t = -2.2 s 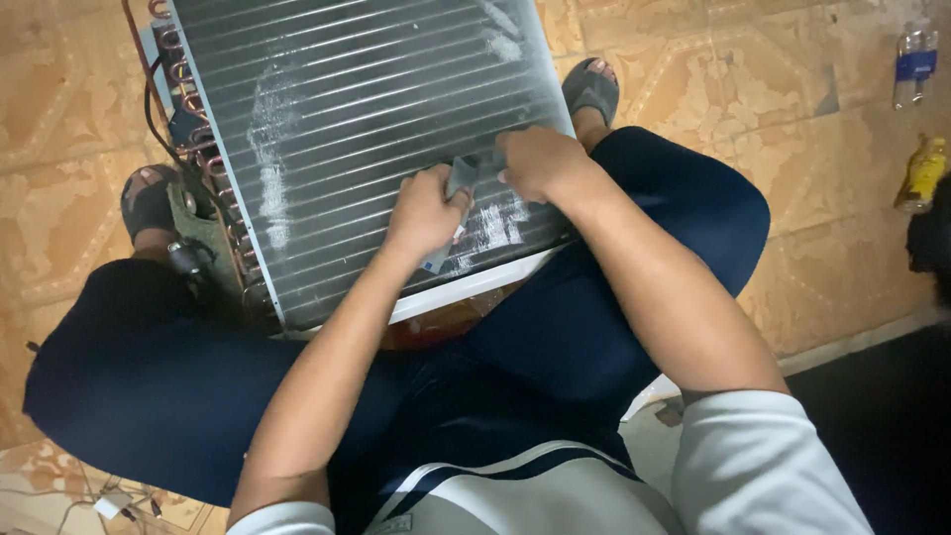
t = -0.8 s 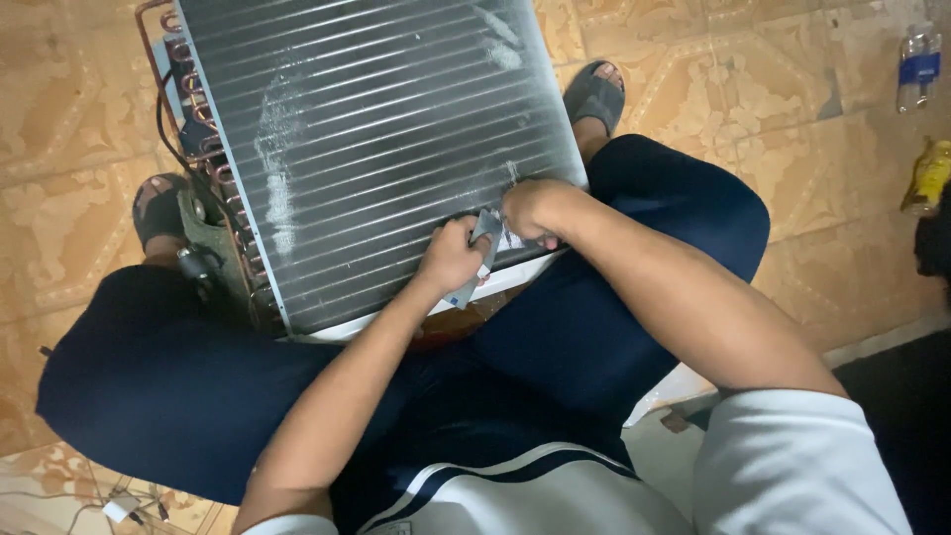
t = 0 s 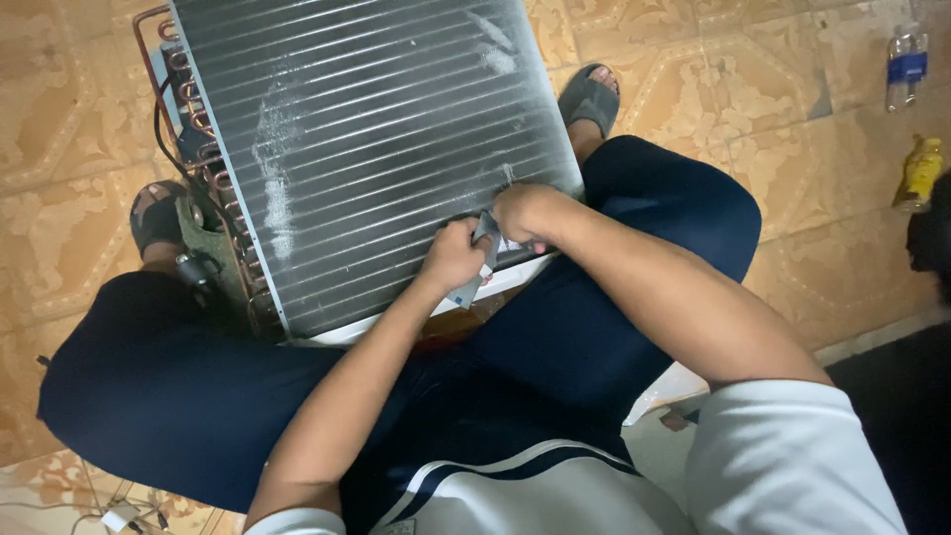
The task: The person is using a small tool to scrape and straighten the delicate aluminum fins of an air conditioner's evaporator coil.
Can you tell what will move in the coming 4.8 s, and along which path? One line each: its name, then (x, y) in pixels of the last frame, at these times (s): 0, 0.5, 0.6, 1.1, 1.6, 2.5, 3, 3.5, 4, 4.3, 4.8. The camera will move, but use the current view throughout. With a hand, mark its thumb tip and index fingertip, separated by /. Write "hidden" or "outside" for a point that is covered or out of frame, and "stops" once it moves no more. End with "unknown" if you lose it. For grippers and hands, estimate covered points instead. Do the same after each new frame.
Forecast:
flat grey metal scraper with white and blue label: (478, 259) (477, 264) (478, 264) (477, 263) (465, 245) (477, 257) stops
left hand: (492, 245)/(490, 247) (492, 241)/(490, 255) (493, 242)/(492, 256) (493, 241)/(488, 257) (474, 221)/(480, 217) (497, 240)/(498, 244) (495, 241)/(499, 246) (495, 239)/(499, 245) (496, 240)/(499, 244) (494, 241)/(497, 248) (487, 235)/(490, 244)
right hand: (511, 225)/(527, 238) (504, 226)/(528, 233) (505, 223)/(525, 237) (505, 224)/(524, 238) (505, 212)/(518, 218) (511, 218)/(536, 235) (512, 222)/(538, 237) (512, 220)/(537, 234) (512, 220)/(536, 235) (513, 223)/(537, 238) (512, 224)/(525, 239)

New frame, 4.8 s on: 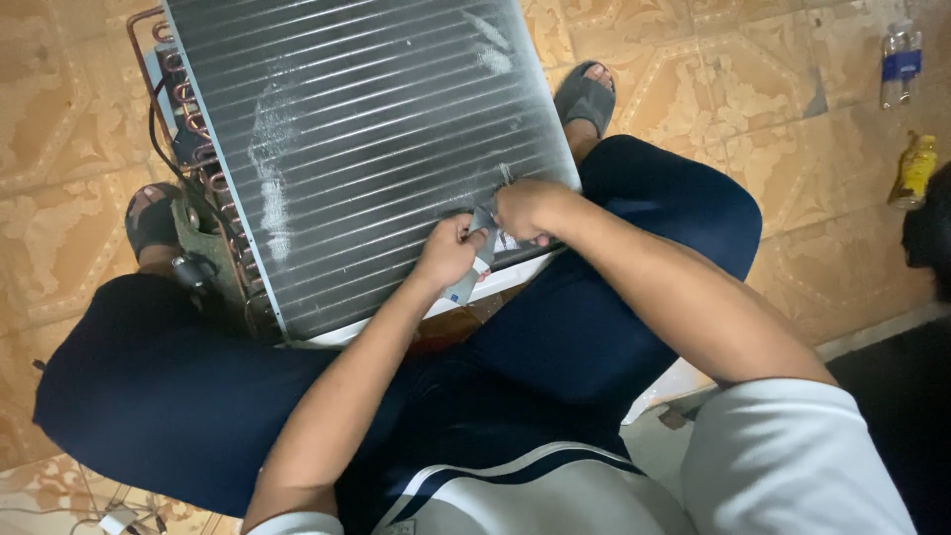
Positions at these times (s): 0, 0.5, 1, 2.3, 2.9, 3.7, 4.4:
flat grey metal scraper with white and blue label: (474, 259) (474, 262) (477, 265) (474, 272) (477, 276) (455, 253) (467, 250)
plain grey metal scraper blade: (502, 217) (502, 225) (500, 228) (505, 236) (519, 245) (505, 213) (500, 211)
left hand: (482, 233)/(484, 242) (494, 243)/(495, 251) (493, 242)/(492, 255) (493, 257)/(493, 266) (494, 255)/(501, 261) (476, 232)/(480, 235) (486, 231)/(485, 236)

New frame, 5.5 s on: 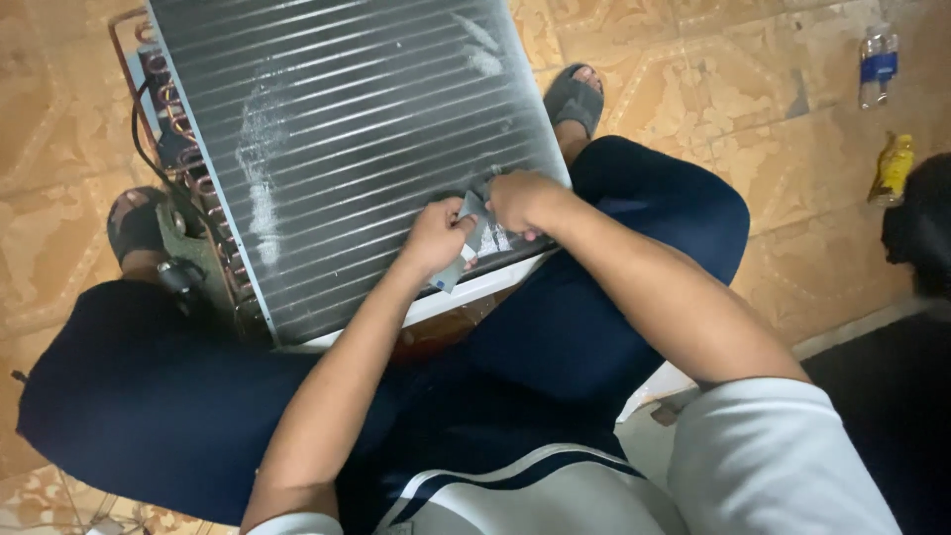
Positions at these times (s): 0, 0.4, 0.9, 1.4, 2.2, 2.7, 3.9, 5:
flat grey metal scraper with white and blue label: (462, 242) (459, 248) (462, 250) (463, 253) (466, 255) (467, 258) (466, 263) (464, 266)
plain grey metal scraper blade: (493, 205) (493, 207) (494, 210) (491, 215) (496, 216) (494, 226) stops
left hand: (478, 223)/(480, 228) (478, 231)/(478, 234) (480, 233)/(480, 234) (482, 238)/(482, 246) (482, 243)/(482, 245) (486, 243)/(480, 254) (482, 251)/(479, 261) (479, 245)/(476, 254)
right hand: (502, 209)/(515, 224) (501, 211)/(519, 230) (503, 216)/(517, 232) (498, 218)/(515, 232) (500, 221)/(522, 238) (509, 231)/(519, 246) stops

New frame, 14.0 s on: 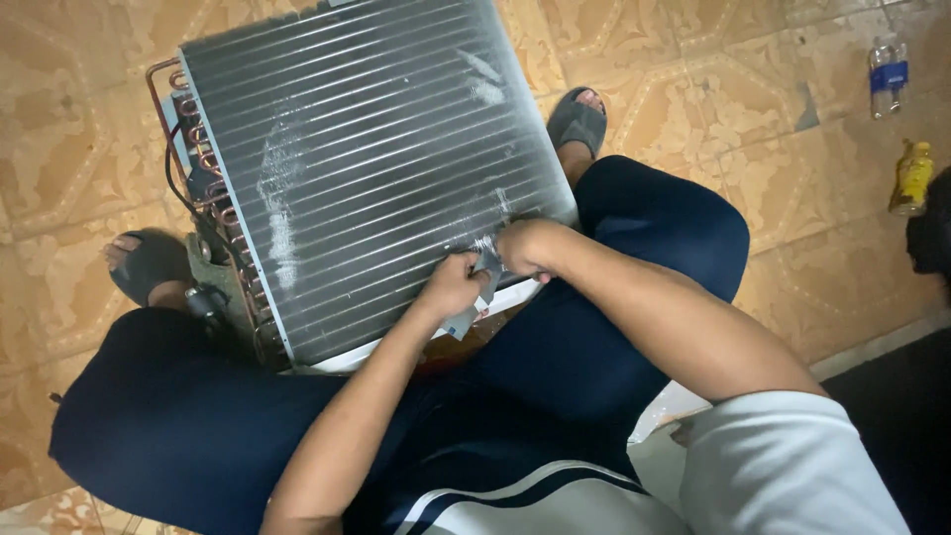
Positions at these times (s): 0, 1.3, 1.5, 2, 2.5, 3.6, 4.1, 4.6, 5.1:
flat grey metal scraper with white and blue label: (474, 296) (472, 296) (473, 294) (465, 288) (467, 292) (437, 268) (416, 239) (404, 246) (407, 246)
plain grey metal scraper blade: (501, 259) (499, 264) (499, 259) (501, 255) (498, 259) (526, 155) (479, 164) (464, 172) (460, 174)
left hand: (498, 282)/(493, 290) (503, 284)/(496, 294) (496, 275)/(498, 281) (481, 273)/(482, 278) (480, 275)/(485, 279) (450, 246)/(452, 239) (427, 237)/(430, 206) (456, 261)/(474, 243) (458, 261)/(476, 241)
right hand: (517, 258)/(533, 271) (509, 262)/(527, 273) (513, 259)/(530, 270) (514, 252)/(530, 265) (507, 258)/(521, 271) (523, 172)/(538, 158) (495, 174)/(495, 167) (479, 183)/(487, 180) (477, 190)/(483, 181)

